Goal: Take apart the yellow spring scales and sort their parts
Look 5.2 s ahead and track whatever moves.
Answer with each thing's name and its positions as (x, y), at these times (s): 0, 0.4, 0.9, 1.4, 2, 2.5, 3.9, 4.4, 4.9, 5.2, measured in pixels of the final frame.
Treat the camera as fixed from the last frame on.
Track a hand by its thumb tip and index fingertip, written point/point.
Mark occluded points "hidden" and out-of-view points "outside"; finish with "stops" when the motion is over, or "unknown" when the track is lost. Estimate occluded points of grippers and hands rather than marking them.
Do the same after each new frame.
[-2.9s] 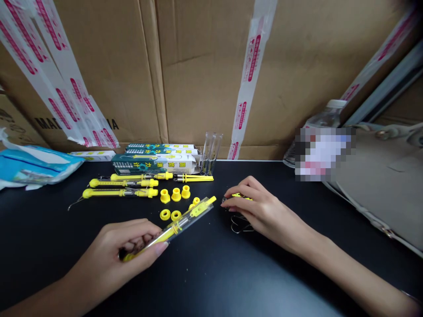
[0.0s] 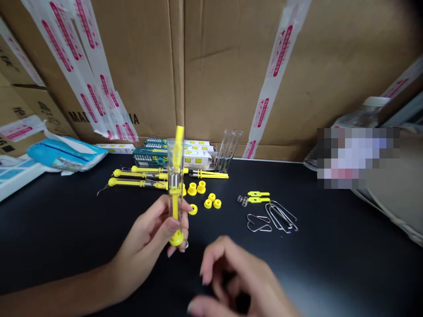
yellow scale rod with spring and tab: (175, 194) (194, 196) (196, 207) (196, 210) (195, 208) (204, 212) (227, 192) (224, 219) stops
clear plastic scale tube: (176, 187) (189, 187) (189, 194) (188, 197) (185, 194) (191, 193) (229, 176) (226, 181) (253, 180) (270, 178)
metal scale hook: (186, 244) (219, 229) (222, 262) (219, 267) (216, 265) hidden hidden (226, 266) (217, 261) (209, 263)
yellow ring end cap: (176, 238) (212, 228) (215, 234) (215, 236) (215, 232) (219, 231) (223, 225) (220, 235) (218, 228) (216, 225)
left hand: (180, 213)/(189, 212) (218, 210)/(210, 209) (216, 212)/(206, 218) (219, 216)/(202, 219) (216, 211)/(197, 216) (222, 217)/(204, 213) (234, 245)/(217, 211) (234, 254)/(215, 221) (227, 240)/(222, 213) (219, 225)/(224, 204)
right hand: outside/(194, 285) (204, 236)/(199, 229) (204, 242)/(211, 243) (200, 246)/(209, 243) (198, 245)/(216, 238) (206, 234)/(207, 238) (220, 218)/(210, 230) (219, 232)/(206, 237) (224, 224)/(207, 219) (232, 214)/(214, 218)

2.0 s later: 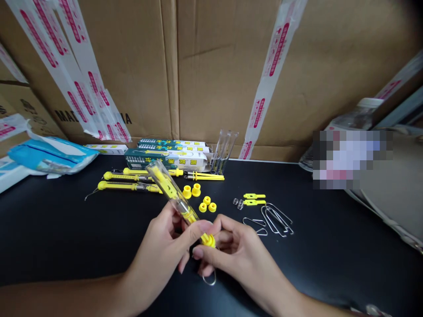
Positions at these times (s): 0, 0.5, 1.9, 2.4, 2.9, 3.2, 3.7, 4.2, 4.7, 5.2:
yellow scale rod with spring and tab: (188, 214) (197, 219) (222, 197) (218, 226) (219, 228) (216, 227) (201, 214) stops
clear plastic scale tube: (178, 200) (183, 200) (222, 181) (217, 188) (247, 186) (265, 185) (272, 196) (248, 183) stops
metal scale hook: (210, 276) hidden hidden (220, 279) (210, 273) (203, 274) (195, 269) stops
yellow ring end cap: (208, 240) (213, 240) (217, 232) (213, 244) (212, 235) (210, 232) (195, 222) hidden hidden hidden
U-shaped metal wire handle: (280, 217) (280, 217) (280, 217) (280, 217) (280, 217) (280, 217) (288, 209) hidden hidden hidden
left hand: (210, 217)/(191, 222) (216, 225)/(197, 220) (229, 254)/(212, 217) (228, 264)/(209, 227) (221, 248)/(216, 219) (213, 233)/(219, 209) (208, 215)/(207, 239) (204, 209)/(215, 221) (206, 212)/(215, 211) (206, 211)/(215, 212)
right hand: (190, 256)/(210, 246) (198, 245)/(200, 247) (214, 226)/(203, 239) (211, 242)/(199, 248) (217, 233)/(199, 227) (226, 222)/(207, 226) (227, 212)/(219, 220) (258, 186)/(251, 197) (258, 180)/(257, 181) (256, 186)/(255, 184)

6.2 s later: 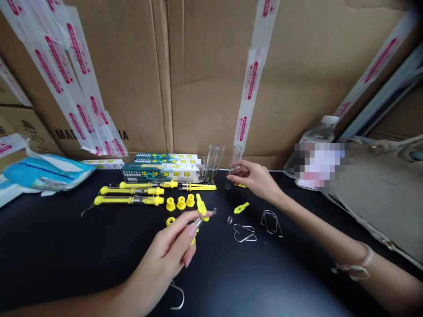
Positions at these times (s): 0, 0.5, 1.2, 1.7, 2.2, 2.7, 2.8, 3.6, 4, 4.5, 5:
flat yellow plastic tab: (242, 186) (242, 186) (242, 186) (242, 186) (242, 186) (242, 186) (242, 186) (242, 186) (242, 186) (240, 190) (236, 206)
U-shaped metal wire handle: (281, 196) (281, 196) (278, 193) (274, 222) (273, 223) stops
small metal coil spring: (214, 211) (214, 211) (214, 211) (214, 211) (214, 211) (214, 217) (214, 218) (224, 222) stops
right hand: (227, 177)/(229, 170) (228, 179)/(226, 165) (275, 197)/(281, 194) (263, 210)/(264, 214) (225, 224)/(220, 206) (214, 221)/(209, 216) (217, 222)/(210, 218) (245, 236)/(240, 226) (244, 228)/(241, 229) (245, 189)/(239, 190) (240, 215)/(235, 204)

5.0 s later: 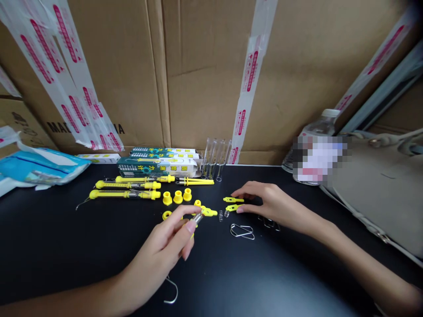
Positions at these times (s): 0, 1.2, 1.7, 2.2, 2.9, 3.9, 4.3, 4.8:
yellow scale rod with spring and tab: (194, 225) (191, 226) (178, 209) (175, 209) (182, 219) (189, 217) stops
metal scale hook: (172, 290) (170, 285) (173, 264) (198, 244) (189, 263) (190, 260) stops
yellow ring end cap: hidden (191, 226) (178, 210) (174, 205) (181, 217) (189, 226) (190, 229) (192, 228)
left hand: (196, 217)/(202, 214) (196, 218)/(202, 220) (183, 209)/(190, 195) (185, 209)/(184, 200) (188, 216)/(195, 227) (204, 235)/(200, 235) (207, 236)/(196, 242) (209, 236)/(199, 240)
right hand: (236, 209)/(232, 198) (212, 232)/(206, 216) (167, 294)/(176, 259) (200, 247)/(193, 250) (190, 247)/(193, 238) (192, 252)/(199, 261) (189, 254)/(194, 257) (191, 258)/(200, 269)

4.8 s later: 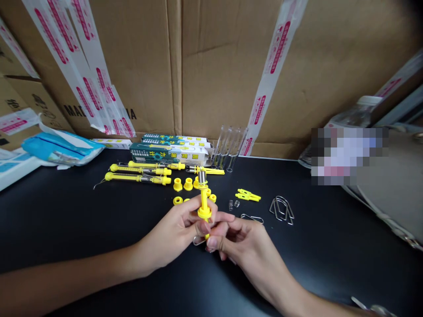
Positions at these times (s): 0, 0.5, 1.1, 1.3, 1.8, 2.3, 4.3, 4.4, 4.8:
yellow scale rod with spring and tab: (204, 203) (200, 202) (193, 200) (196, 199) (198, 198) (187, 190) (197, 209) stops
metal scale hook: (200, 241) (198, 243) (200, 236) (200, 234) (201, 238) (248, 215) (251, 221) stops
yellow ring end cap: (204, 213) (201, 214) (197, 213) (198, 211) (201, 209) (191, 202) (193, 226) (192, 225) (192, 222)
left hand: (223, 221)/(211, 225) (221, 223)/(209, 224) (216, 213)/(206, 227) (218, 213)/(205, 225) (220, 213)/(209, 220) (212, 203)/(207, 197) (231, 287)/(194, 237) (230, 282)/(194, 236) (231, 256)/(194, 232)
right hand: (202, 241)/(210, 251) (196, 244)/(213, 250) (207, 226)/(209, 234) (206, 228)/(209, 238) (203, 232)/(215, 243) (250, 207)/(253, 213) unknown

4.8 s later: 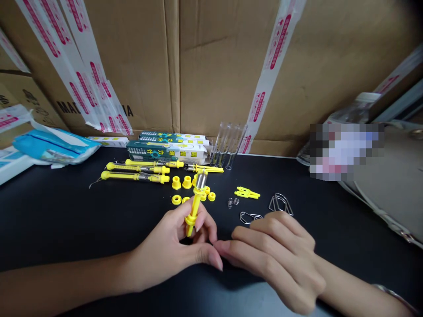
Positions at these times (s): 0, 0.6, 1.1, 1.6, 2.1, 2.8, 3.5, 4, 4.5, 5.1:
yellow scale rod with spring and tab: (196, 205) (196, 199) (210, 213) (171, 182) (162, 179) (174, 188) (208, 212) (213, 223) (224, 213) (217, 218)
yellow ring end cap: (191, 220) (196, 215) (210, 227) (204, 223) (201, 223) (193, 216) (182, 207) stops
left hand: (232, 255)/(193, 231) (202, 196)/(210, 219) (215, 215)/(228, 233) (175, 185)/(187, 201) (168, 178)/(177, 194) (180, 188)/(190, 204) (212, 223)/(202, 251) (207, 207)/(205, 246) (200, 211)/(165, 258) (184, 249)/(178, 270)
right hand: (229, 251)/(227, 246) (220, 230)/(226, 235) (206, 236)/(211, 234) (206, 229)/(195, 209) (209, 235)/(199, 232) (200, 238)/(184, 222) (208, 239)/(189, 212) (224, 240)/(208, 209) (230, 214)/(223, 206) (222, 217)/(220, 199)

